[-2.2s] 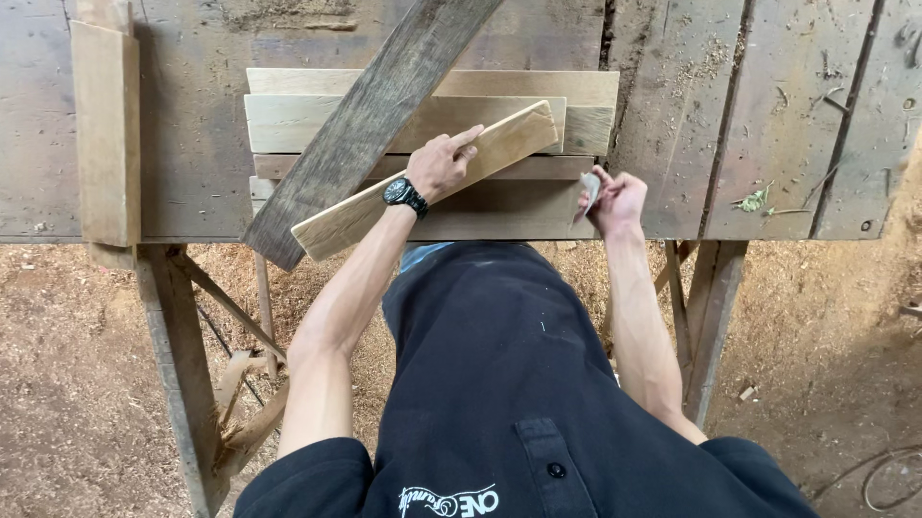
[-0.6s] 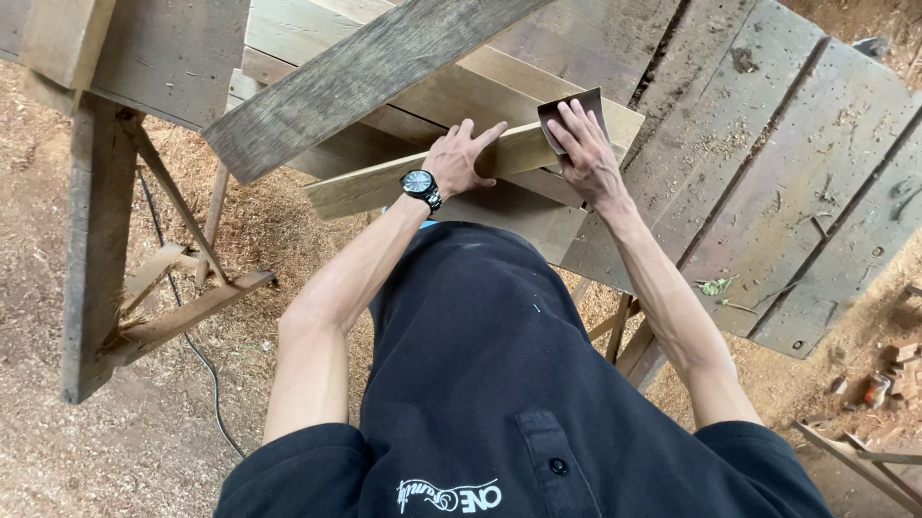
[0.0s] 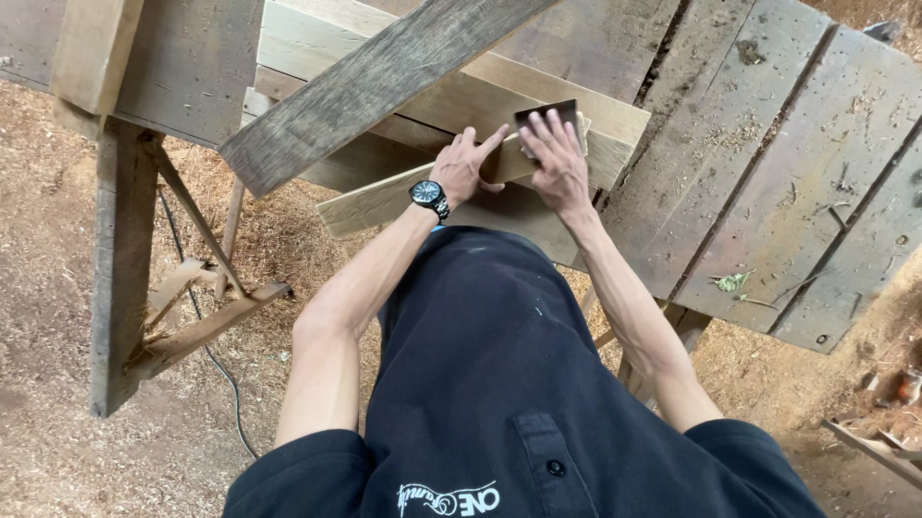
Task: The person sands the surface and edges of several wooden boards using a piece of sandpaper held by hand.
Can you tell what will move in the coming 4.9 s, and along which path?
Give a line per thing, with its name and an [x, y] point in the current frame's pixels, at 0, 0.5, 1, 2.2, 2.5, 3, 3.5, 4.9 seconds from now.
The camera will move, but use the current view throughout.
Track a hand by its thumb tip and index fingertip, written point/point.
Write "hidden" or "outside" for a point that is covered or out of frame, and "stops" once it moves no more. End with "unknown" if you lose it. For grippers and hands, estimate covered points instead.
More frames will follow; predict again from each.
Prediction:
piece of sandpaper: [547, 125] [583, 121] [582, 126] [572, 128] [573, 131] [575, 134] [573, 149] [577, 127]
left hand: [499, 192]/[506, 123] [504, 182]/[505, 127] [531, 126]/[523, 88] [520, 136]/[523, 106] stops
right hand: [546, 155]/[528, 127] [553, 137]/[558, 113] [559, 145]/[561, 116] [548, 148]/[552, 124] [548, 148]/[554, 125] [548, 156]/[556, 131] [551, 164]/[556, 141] [567, 142]/[572, 122]

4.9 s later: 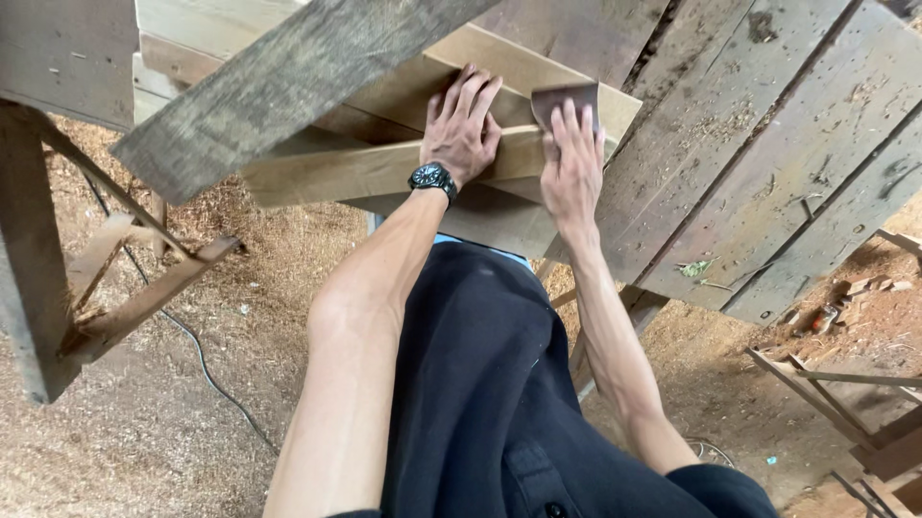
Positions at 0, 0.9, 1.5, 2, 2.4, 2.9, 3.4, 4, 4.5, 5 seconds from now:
light wooden board: [405, 167] [392, 155] [409, 140] [401, 153] [403, 162] [405, 157] [401, 172] [398, 180] stops
piece of sandpaper: [565, 109] [606, 116] [634, 109] [567, 101] [560, 103] [563, 87] [548, 105] [549, 133] [541, 111] [542, 119]
left hand: [489, 119]/[498, 75] [495, 177]/[513, 108] [512, 149]/[516, 68] [526, 166]/[509, 73] [523, 180]/[509, 93] [525, 169]/[506, 99] [514, 179]/[491, 121] [514, 186]/[491, 127] [504, 191]/[486, 133] [505, 187]/[486, 129]
right hand: [551, 130]/[558, 100] [647, 128]/[606, 114] [665, 121]/[626, 107] [554, 135]/[543, 92] [555, 143]/[541, 97] [553, 122]/[545, 80] [536, 139]/[534, 101] [549, 166]/[535, 125] [528, 146]/[525, 111] [535, 161]/[527, 124]

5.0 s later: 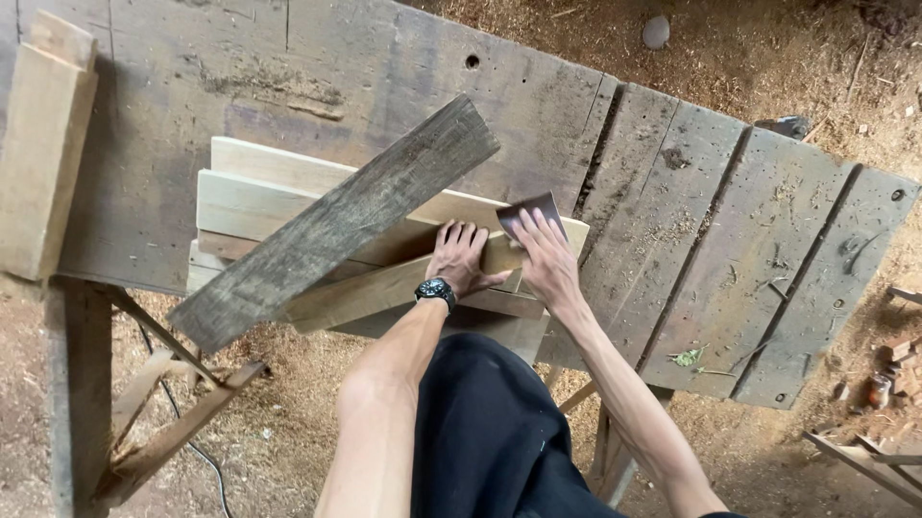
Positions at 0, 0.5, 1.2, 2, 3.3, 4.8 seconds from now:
light wooden board: [409, 282] [409, 280] [414, 281] [419, 280] [424, 264] [420, 268]
piece of sandpaper: [530, 217] [535, 213] [539, 236] [541, 220] [543, 183] [560, 208]
right hand: [529, 252]/[517, 223] [534, 237]/[524, 212] [540, 258]/[528, 234] [544, 246]/[528, 220] [545, 204]/[539, 187] [530, 225]/[545, 225]

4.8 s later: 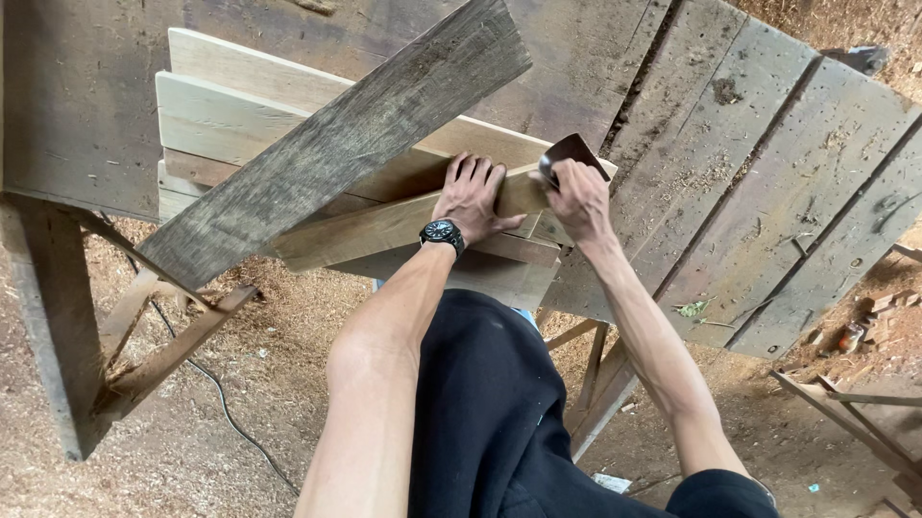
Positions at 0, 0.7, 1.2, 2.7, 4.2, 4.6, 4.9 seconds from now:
light wooden board: [412, 220] [415, 222] [414, 223] [428, 215] stops
piece of sandpaper: [572, 158] [567, 154] [566, 156] [552, 115] [559, 126] [568, 135] [569, 117]
left hand: [522, 222]/[497, 166] [524, 219]/[498, 169] [528, 224]/[502, 167] [534, 217]/[511, 163] [539, 214]/[514, 162] [539, 209]/[515, 155] [538, 210]/[512, 154]
right hand: [537, 176]/[554, 176] [534, 151]/[539, 157] [536, 145]/[540, 158] [543, 116]/[544, 128] [554, 125]/[559, 136] [561, 134]/[567, 144] [562, 118]/[570, 134]

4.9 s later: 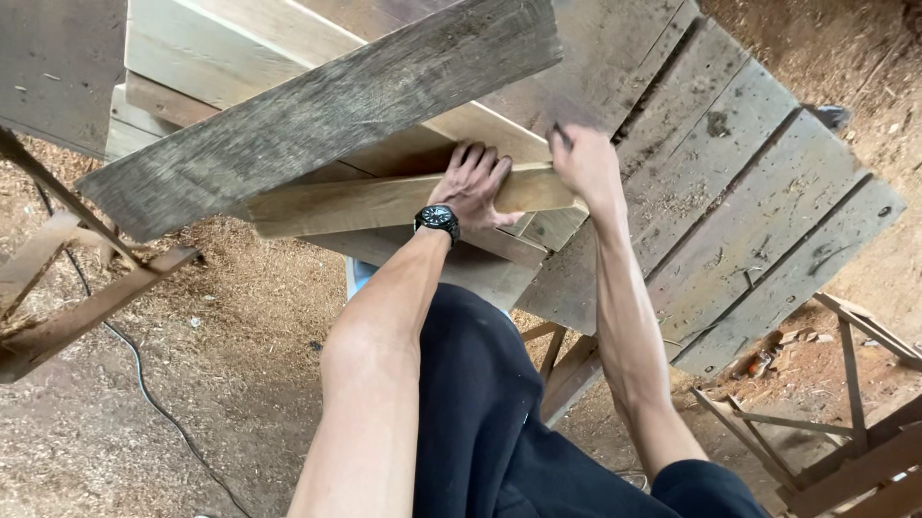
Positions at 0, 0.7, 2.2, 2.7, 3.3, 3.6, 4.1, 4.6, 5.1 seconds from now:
piece of sandpaper: [563, 134] [569, 134] [592, 135] [583, 159] [569, 159] [567, 157] [569, 153] [573, 150] [577, 172]
right hand: [558, 133]/[561, 150] [565, 131]/[565, 148] [582, 129]/[584, 151] [578, 129]/[575, 150] [562, 145]/[563, 168] [560, 144]/[557, 164] [560, 136]/[557, 156] [564, 143]/[564, 166] [569, 148]/[565, 166]

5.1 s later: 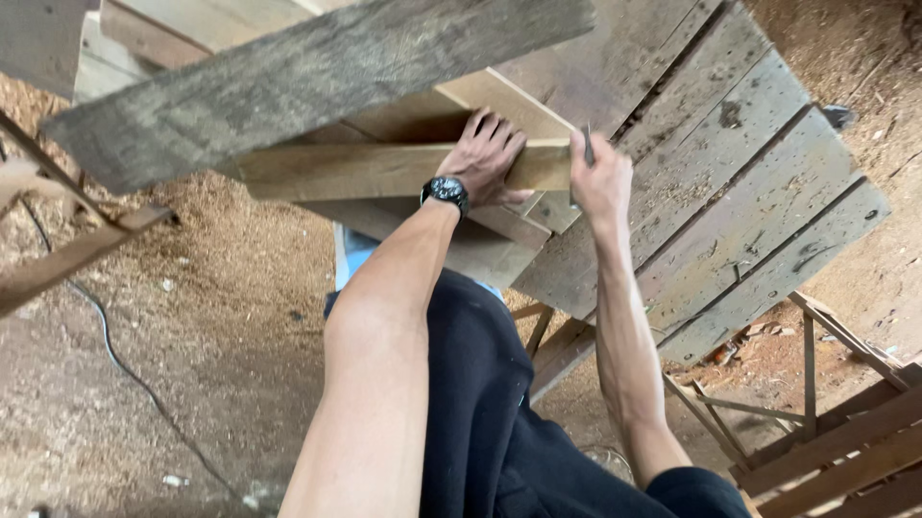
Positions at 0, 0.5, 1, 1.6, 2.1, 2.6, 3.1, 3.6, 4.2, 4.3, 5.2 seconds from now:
piece of sandpaper: [585, 151] [592, 107] [580, 131] [576, 106] [568, 139] [571, 88] [567, 134] [571, 106] [567, 130] [565, 107] [560, 112]
right hand: [579, 126]/[573, 144] [584, 104]/[580, 125] [570, 111]/[566, 137] [571, 92]/[567, 114] [561, 123]/[557, 141] [566, 86]/[561, 106] [561, 121]/[561, 142] [562, 90]/[560, 102] [561, 118]/[557, 137] [556, 89]/[553, 106] [552, 100]/[551, 123]

